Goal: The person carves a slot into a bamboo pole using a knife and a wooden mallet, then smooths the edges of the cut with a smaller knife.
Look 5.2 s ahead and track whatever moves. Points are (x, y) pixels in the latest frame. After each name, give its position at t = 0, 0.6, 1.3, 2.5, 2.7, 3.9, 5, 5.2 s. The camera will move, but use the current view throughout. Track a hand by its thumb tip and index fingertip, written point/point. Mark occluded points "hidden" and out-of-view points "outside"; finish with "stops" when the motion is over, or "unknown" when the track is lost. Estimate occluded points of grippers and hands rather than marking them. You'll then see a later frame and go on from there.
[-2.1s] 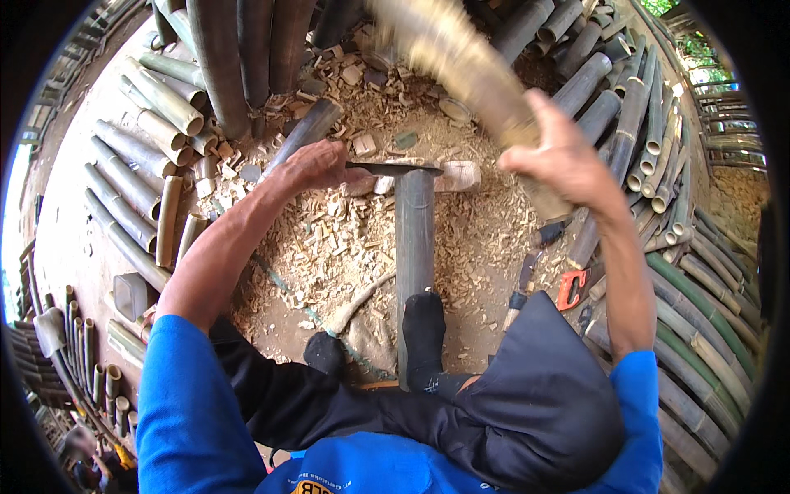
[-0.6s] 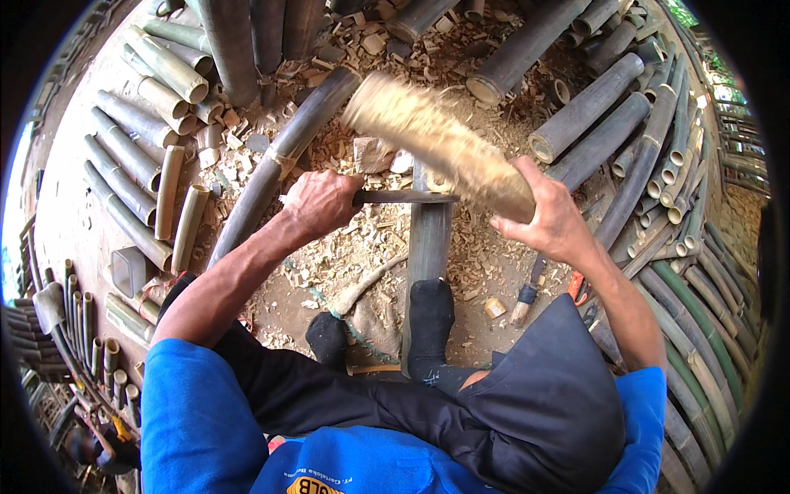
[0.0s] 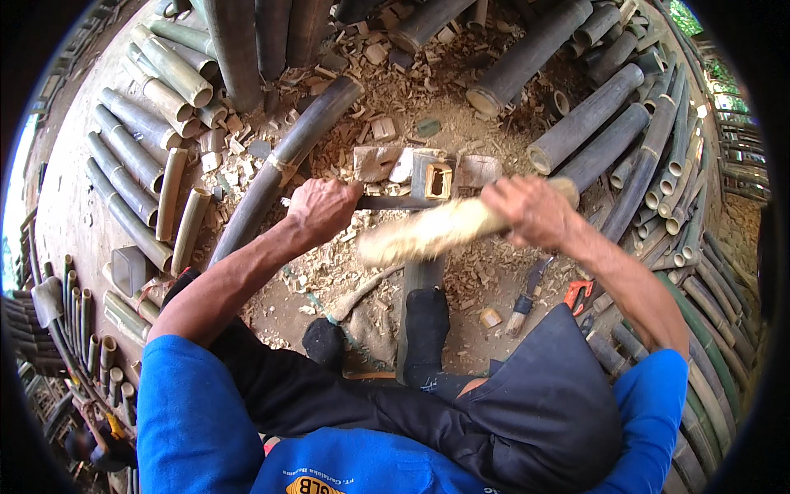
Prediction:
frayed wooden mallet: (467, 222) (453, 237) (473, 264) (535, 157) (532, 152) (452, 151) (514, 147) (510, 161)
long straight knife: (373, 203) (369, 199) (378, 196) (385, 155) (382, 154) (370, 163) (401, 161) (407, 160)
left hand: (342, 200)/(338, 201) (345, 196)/(340, 193) (347, 190)/(343, 185) (370, 161)/(343, 158) (363, 162)/(338, 161) (361, 172)/(325, 175) (391, 169)/(359, 169) (395, 169)/(360, 169)
right hand: (493, 223)/(490, 205) (494, 227)/(486, 214) (490, 213)/(487, 204) (512, 246)/(541, 183) (515, 236)/(538, 177) (472, 197)/(484, 144) (503, 212)/(529, 163) (499, 225)/(519, 185)

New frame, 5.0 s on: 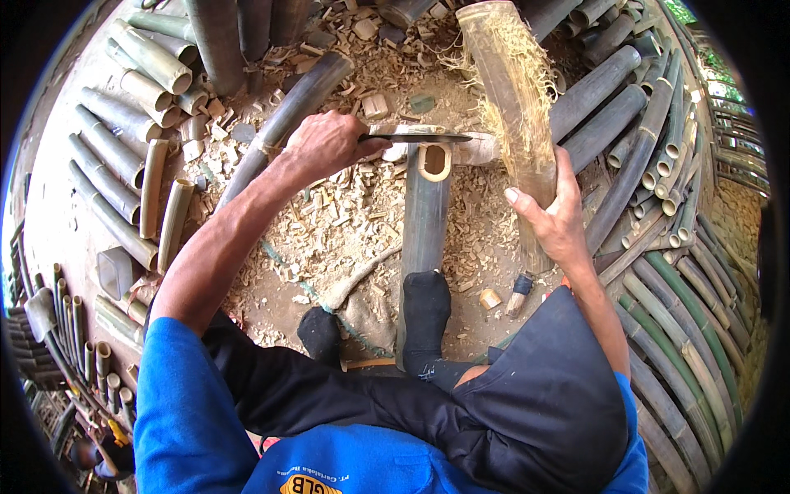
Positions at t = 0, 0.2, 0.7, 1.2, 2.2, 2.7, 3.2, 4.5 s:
frayed wooden mallet: (521, 123) (515, 138) (507, 144) (570, 120) (542, 181) (454, 217) (433, 253) (467, 193)
long straight knife: (397, 138) (404, 137) (395, 139) (390, 137) (367, 190) (361, 182) (357, 178) (376, 178)
left hand: (388, 147)/(352, 147) (391, 147)/(354, 147) (384, 149)/(347, 146) (380, 148)/(342, 146) (348, 197)/(334, 180) (328, 176)/(324, 180) (325, 174)/(323, 171) (348, 177)/(343, 179)
right hand: (510, 191)/(536, 141) (504, 204)/(523, 163) (503, 180)/(522, 147) (546, 146)/(564, 128) (528, 213)/(536, 182) (491, 195)/(480, 161) (486, 210)/(461, 186) (500, 192)/(494, 172)

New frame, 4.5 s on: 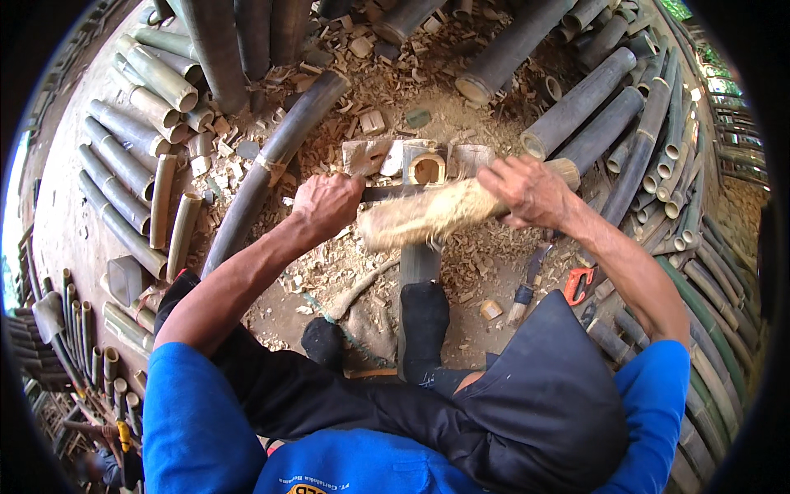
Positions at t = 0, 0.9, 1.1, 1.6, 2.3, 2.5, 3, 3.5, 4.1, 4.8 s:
frayed wooden mallet: (463, 205) (473, 188) (482, 102) (479, 123) (454, 96) (435, 142) (427, 226) (527, 127) (515, 193) (475, 213)
long straight knife: (375, 193) (369, 182) (382, 145) (376, 152) (371, 156) (366, 161) (357, 183) (399, 154) (397, 158) (379, 185)
left hand: (348, 192)/(344, 194) (357, 189)/(358, 182) (373, 183)/(363, 174) (355, 163)/(337, 159) (355, 165)/(328, 163) (353, 171)/(323, 173) (330, 187)/(325, 177) (387, 162)/(364, 163) (385, 165)/(363, 164) (355, 183)/(351, 178)
right hand: (496, 203)/(489, 184) (517, 191)/(505, 157) (523, 175)/(540, 122) (483, 200)/(501, 156) (449, 164)/(465, 119) (459, 187)/(466, 146) (475, 212)/(451, 168) (521, 186)/(540, 151) (518, 247)/(542, 211) (523, 247)/(541, 203)

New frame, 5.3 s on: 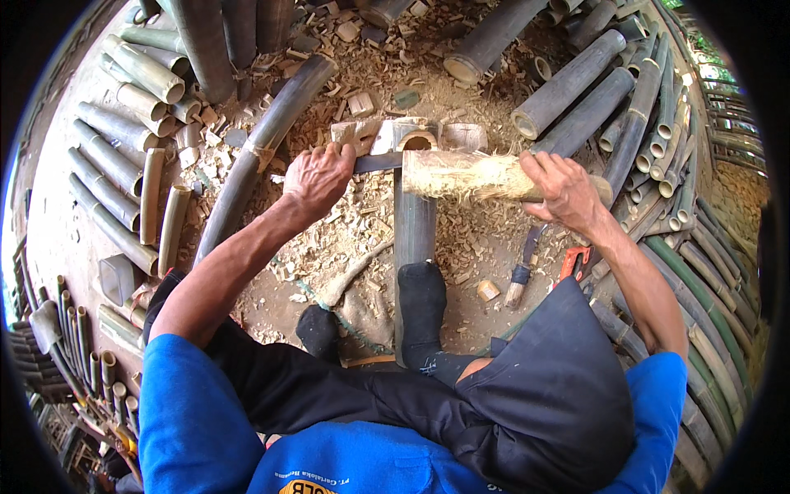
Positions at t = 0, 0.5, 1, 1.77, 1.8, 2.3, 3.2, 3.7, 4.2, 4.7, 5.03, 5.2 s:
frayed wooden mallet: (496, 178) (526, 179) (459, 289) stops
long straight knife: (370, 163) (338, 115) (295, 189) stops
small curved knife with wrapped handle: (525, 264) (525, 264) (525, 264) (525, 264) (525, 264) (522, 254) (515, 233) (449, 196) (471, 199) (482, 218) (459, 214) (435, 172)
small bamboo offcut chip: (488, 290) (488, 290) (490, 286) (504, 215) (487, 166) hidden hidden hidden hidden hidden hidden hidden
left hand: (337, 167)/(338, 161) (332, 155)/(317, 145) (290, 150)/(276, 137) outside outside (480, 461)/(478, 439) (424, 128)/(410, 124) (397, 160)/(436, 167) (443, 174)/(440, 164) (427, 425)/(594, 311) (478, 321)/(535, 254) (475, 235)/(530, 192)
right hand: (527, 209)/(522, 168) (515, 236)/(534, 204) (488, 292)/(494, 292) (521, 227)/(525, 215) (526, 221)/(529, 208) (539, 252)/(551, 241) (523, 233)/(501, 208) (475, 220)/(461, 176) (470, 219)/(462, 190) (479, 213)/(474, 224) (455, 214)/(447, 219) (451, 213)/(442, 207)

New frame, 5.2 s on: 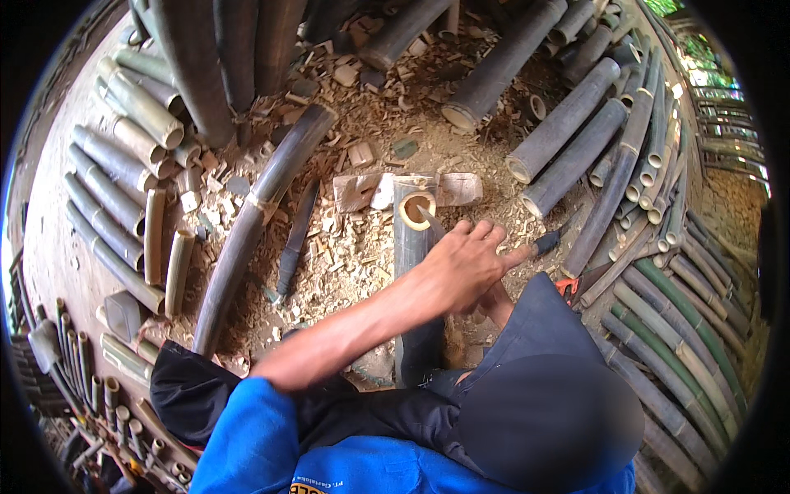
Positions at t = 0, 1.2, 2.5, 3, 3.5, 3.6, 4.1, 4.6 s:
small curved knife with wrapped handle: (434, 227) (423, 290) (383, 265) (447, 266) (371, 246) (382, 246) (407, 231) (400, 225)
left hand: (472, 290)/(522, 250) (451, 284)/(497, 228) (334, 280)/(335, 259) (458, 316)/(425, 297) (342, 287)/(327, 270) (334, 274)/(328, 263) (350, 237)/(346, 232) (347, 226)/(344, 223)
right hand: (449, 266)/(441, 259) (433, 278)/(431, 256) (412, 243)/(387, 253) (434, 238)/(433, 252) (402, 216)/(387, 223) (410, 219)/(394, 224) (421, 216)/(409, 212) (418, 218)/(406, 212)

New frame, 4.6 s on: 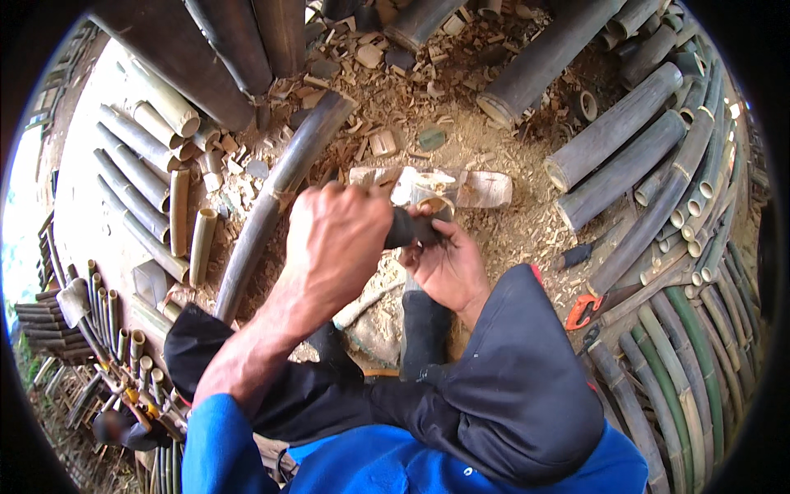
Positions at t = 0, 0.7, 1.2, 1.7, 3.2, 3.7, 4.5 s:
small curved knife with wrapped handle: (410, 228) (379, 253) (383, 252) (406, 251) hidden (410, 219) hidden
left hand: (354, 226)/(351, 222) (354, 284)/(340, 266) (361, 285)/(344, 272) (364, 269)/(360, 257) (387, 215)/(383, 214) (375, 225)/(367, 224) (508, 238)/(551, 198)
right hand: (434, 219)/(421, 212) (403, 221)/(390, 225) (404, 224)/(390, 227) (438, 225)/(423, 233) (437, 208)/(423, 205) (433, 206)/(416, 203) (502, 217)/(503, 198)

